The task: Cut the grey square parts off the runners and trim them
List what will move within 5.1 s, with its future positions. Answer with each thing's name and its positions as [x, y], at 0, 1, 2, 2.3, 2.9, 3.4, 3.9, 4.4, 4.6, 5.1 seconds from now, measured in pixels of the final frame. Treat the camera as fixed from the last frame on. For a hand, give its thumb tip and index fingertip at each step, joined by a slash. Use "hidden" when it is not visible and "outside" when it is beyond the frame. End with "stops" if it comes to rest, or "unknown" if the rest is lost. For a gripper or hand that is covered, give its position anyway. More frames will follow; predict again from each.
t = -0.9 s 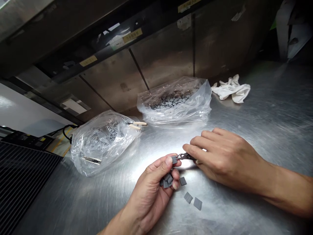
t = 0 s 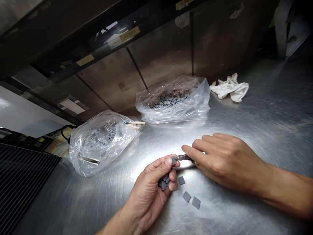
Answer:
right hand: [192, 152]/[188, 154] [191, 157]/[189, 160] [193, 159]/[190, 162] [194, 159]/[191, 163] [193, 158]/[191, 163] [193, 153]/[191, 155] stops

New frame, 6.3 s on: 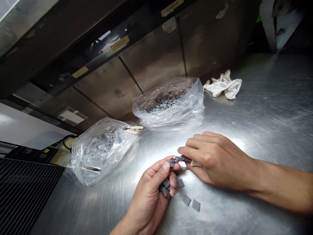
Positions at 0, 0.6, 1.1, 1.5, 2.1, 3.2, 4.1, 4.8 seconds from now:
bunch of grey square parts: [165, 185] [165, 185] [165, 186] [165, 185] [160, 180] [164, 189] [163, 186] [164, 186]
left hand: [171, 163]/[177, 160] [171, 163]/[176, 160] [171, 163]/[176, 160] [171, 163]/[177, 160] [166, 159]/[169, 153] [169, 164]/[176, 174] [168, 161]/[173, 160] [168, 162]/[172, 161]
right hand: [188, 159]/[189, 161] [188, 161]/[190, 163] [188, 160]/[190, 163] [188, 161]/[190, 163] [190, 159]/[182, 161] [177, 172]/[171, 167] [187, 162]/[175, 159] [185, 162]/[181, 161]

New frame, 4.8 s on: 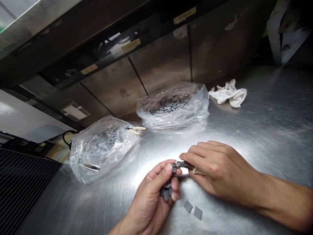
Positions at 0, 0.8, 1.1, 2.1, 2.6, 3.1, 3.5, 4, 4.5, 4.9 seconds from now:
small cutting nippers: [187, 166] [187, 166] [188, 156] [188, 162] [188, 171] [188, 167] [186, 168] [185, 167] [185, 168] [185, 170]
left hand: [172, 166]/[176, 164] [173, 165]/[177, 164] [172, 166]/[176, 161] [168, 163]/[171, 165] [167, 162]/[172, 169] [171, 165]/[177, 167] [171, 164]/[178, 168] [171, 166]/[177, 169] [172, 166]/[176, 170] [171, 164]/[175, 167]
right hand: [189, 166]/[184, 165] [189, 167]/[185, 167] [193, 159]/[182, 154] [192, 162]/[185, 162] [193, 170]/[191, 173] [191, 166]/[193, 170] [194, 169]/[192, 171] [192, 165]/[192, 171] [190, 164]/[189, 169] [189, 168]/[188, 170]

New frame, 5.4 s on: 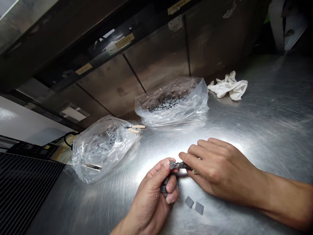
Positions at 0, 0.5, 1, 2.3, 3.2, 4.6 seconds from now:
small cutting nippers: [185, 166] [185, 167] [185, 167] [185, 163] [186, 164] [188, 159]
right hand: [189, 163]/[187, 165] [191, 163]/[186, 164] [191, 164]/[188, 167] [193, 158]/[190, 162] [190, 164]/[190, 165] [190, 159]/[192, 161]

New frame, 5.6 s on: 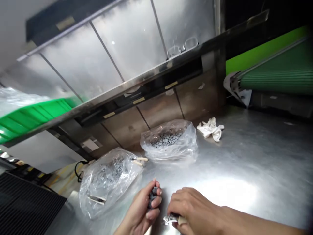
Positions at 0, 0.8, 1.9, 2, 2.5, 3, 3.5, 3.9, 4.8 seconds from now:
small cutting nippers: [174, 219] [186, 191] [184, 191] [184, 191] [183, 191] [184, 191] [184, 192] [184, 185] [184, 188]
left hand: [155, 176]/[158, 182] [171, 169]/[174, 176] [170, 192]/[172, 186] [170, 192]/[173, 186] [172, 193]/[174, 188] [171, 192]/[174, 189] [172, 192]/[174, 189] [171, 193]/[174, 188] [169, 193]/[172, 188]
right hand: [178, 223]/[171, 220] [178, 194]/[173, 188] [184, 190]/[179, 187] [183, 191]/[180, 187] [184, 192]/[180, 188] [185, 192]/[181, 190] [185, 193]/[182, 192] [187, 188]/[181, 186] [185, 188]/[181, 188]

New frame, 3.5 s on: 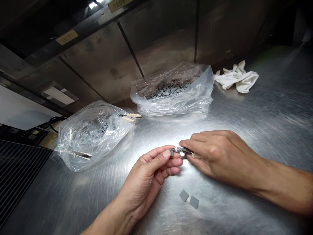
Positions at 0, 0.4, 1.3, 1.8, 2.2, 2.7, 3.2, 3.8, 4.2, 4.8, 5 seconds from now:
small cutting nippers: [186, 151] [188, 144] [187, 147] [187, 147] [186, 148] [185, 149] [184, 149] [184, 150] [187, 145] [184, 150] [184, 150]
left hand: [171, 152]/[175, 148] [171, 153]/[174, 147] [167, 152]/[171, 147] [165, 149]/[170, 152] [163, 148]/[168, 150] [167, 150]/[174, 147] [170, 151]/[175, 148] [170, 151]/[176, 149] [168, 151]/[172, 145] [170, 151]/[173, 146] [171, 152]/[173, 148]
right hand: [188, 152]/[184, 151] [192, 147]/[183, 144] [190, 147]/[183, 147] [189, 148]/[183, 147] [189, 149]/[182, 148] [188, 150]/[185, 149] [193, 147]/[185, 146] [195, 148]/[184, 145] [192, 146]/[186, 141] [188, 149]/[185, 149] [190, 147]/[186, 147]

